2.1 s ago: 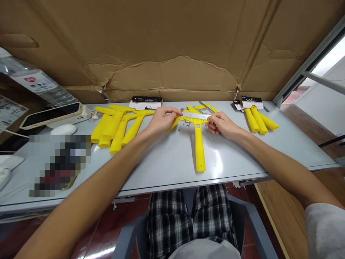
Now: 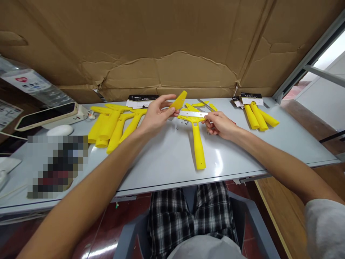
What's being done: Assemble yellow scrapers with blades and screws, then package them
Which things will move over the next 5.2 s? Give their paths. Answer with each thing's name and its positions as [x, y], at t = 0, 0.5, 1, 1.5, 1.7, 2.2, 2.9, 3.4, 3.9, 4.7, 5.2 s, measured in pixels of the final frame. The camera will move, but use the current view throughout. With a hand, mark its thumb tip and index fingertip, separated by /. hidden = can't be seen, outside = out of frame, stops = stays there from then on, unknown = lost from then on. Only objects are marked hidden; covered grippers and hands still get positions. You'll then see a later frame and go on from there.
metal scraper blade: [193, 114] [200, 115] [200, 113] hidden hidden hidden hidden hidden [193, 114] stops
yellow blade cover plate: [178, 102] [188, 112] [193, 116] [194, 114] [194, 114] [195, 115] [194, 115] [194, 118] [193, 119] stops
left hand: [180, 107]/[176, 98] [183, 108]/[181, 106] [186, 111]/[182, 110] [186, 113]/[183, 109] [186, 112]/[182, 111] [187, 117]/[188, 114] [187, 116]/[187, 112] [187, 118]/[187, 115] [187, 116]/[184, 109] [185, 116]/[189, 120] [185, 116]/[188, 121]

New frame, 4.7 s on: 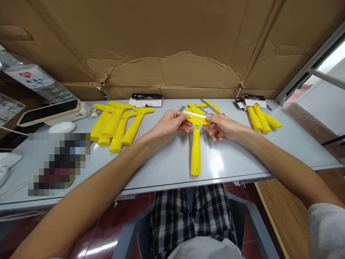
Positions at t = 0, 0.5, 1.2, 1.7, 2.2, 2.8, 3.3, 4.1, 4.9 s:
yellow scraper handle: [196, 144] [195, 145] [193, 139] [195, 131] [193, 131] [180, 127] [184, 129] [201, 139] [200, 139]
metal scraper blade: [195, 114] [195, 115] [192, 113] [189, 105] [188, 105] [178, 102] [182, 104] [194, 113] [193, 112]
yellow blade cover plate: [196, 120] [195, 120] [192, 117] [190, 109] [189, 110] [178, 106] [182, 108] [197, 118] [196, 117]
left hand: [188, 116]/[192, 121] [188, 116]/[192, 121] [185, 114]/[187, 120] [180, 108]/[182, 112] [180, 109]/[182, 113] [171, 104]/[169, 107] [174, 106]/[175, 110] [189, 115]/[193, 120] [189, 115]/[193, 119]
right hand: [202, 117]/[203, 128] [202, 120]/[204, 129] [211, 107]/[214, 116] [218, 113]/[212, 113] [215, 116]/[209, 118] [196, 120]/[192, 120] [195, 118]/[193, 120] [204, 109]/[205, 110] [200, 114]/[203, 116]

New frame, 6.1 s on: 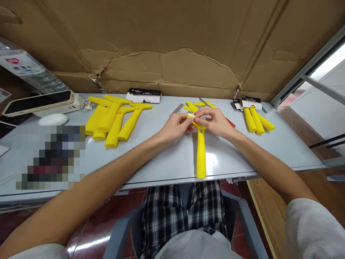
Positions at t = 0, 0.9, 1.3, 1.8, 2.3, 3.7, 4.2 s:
yellow scraper handle: [201, 146] [197, 134] [196, 136] [194, 137] [193, 136] [186, 120] [182, 121]
metal scraper blade: [192, 115] [194, 107] [195, 107] [194, 110] [195, 110] [194, 109] [192, 108]
yellow blade cover plate: [197, 124] [194, 111] [195, 113] [194, 115] [194, 115] [191, 113] [189, 113]
left hand: [199, 118]/[197, 126] [186, 108]/[187, 115] [188, 109]/[188, 116] [186, 111]/[190, 117] [186, 109]/[188, 115] [188, 124]/[190, 110] [184, 125]/[188, 117]
right hand: [194, 120]/[194, 121] [201, 110]/[203, 119] [200, 111]/[202, 122] [200, 115]/[203, 123] [201, 117]/[202, 125] [195, 120]/[195, 127] [195, 114]/[195, 126]

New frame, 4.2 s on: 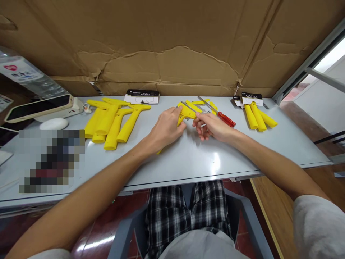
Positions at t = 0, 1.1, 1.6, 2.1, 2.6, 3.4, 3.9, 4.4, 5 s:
yellow scraper handle: [180, 120] [174, 131] [173, 133] [172, 133] [173, 133] [176, 134] [176, 134] [176, 134] [174, 132]
metal scraper blade: [190, 107] [191, 103] [189, 103] [189, 104] [188, 103] [188, 104] [188, 104] [189, 104] [184, 102]
small metal screw: hidden hidden hidden hidden hidden hidden hidden [196, 114] [189, 110]
right hand: [194, 113]/[194, 126] [213, 111]/[208, 111] [214, 109]/[210, 111] [215, 111]/[212, 114] [201, 108]/[200, 109] [196, 116]/[197, 116] [195, 116]/[197, 116] [197, 110]/[203, 109] [215, 118]/[219, 112]

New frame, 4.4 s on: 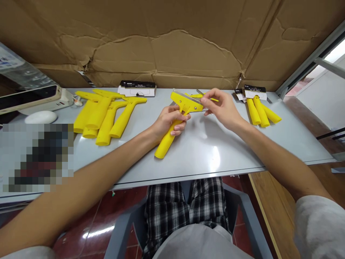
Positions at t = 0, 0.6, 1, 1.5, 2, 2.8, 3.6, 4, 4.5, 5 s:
metal scraper blade: [187, 96] [182, 95] [182, 95] [178, 93] [179, 93] [179, 97] stops
yellow blade cover plate: [186, 103] [181, 101] [182, 101] [178, 99] [178, 100] [178, 102] stops
red-handled screwdriver: [200, 92] [219, 106] [224, 78] [234, 82] [235, 80] [230, 84] stops
small metal screw: [195, 107] [187, 103] [188, 103] [184, 102] stops
left hand: [187, 120]/[187, 113] [180, 113]/[178, 107] [181, 113]/[179, 108] [179, 110]/[177, 105] [180, 111]/[177, 107] stops
right hand: [195, 103]/[202, 103] [215, 113]/[219, 106] [221, 86]/[225, 80] [240, 66]/[255, 62] [249, 60]/[262, 65] [244, 65]/[256, 70] [254, 62]/[254, 70] [244, 65]/[252, 62] [242, 69]/[253, 61] [248, 78]/[257, 61]

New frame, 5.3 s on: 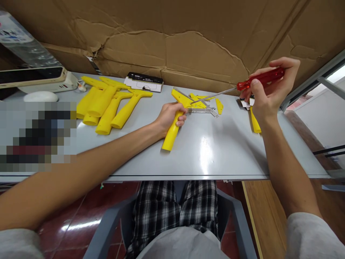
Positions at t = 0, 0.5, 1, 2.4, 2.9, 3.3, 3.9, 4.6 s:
right hand: [255, 84]/[268, 67] [256, 86]/[268, 70] [256, 78]/[265, 73] [254, 84]/[265, 71] [255, 81]/[264, 72] [257, 74]/[263, 79] [260, 77]/[262, 74] [257, 79]/[265, 71]

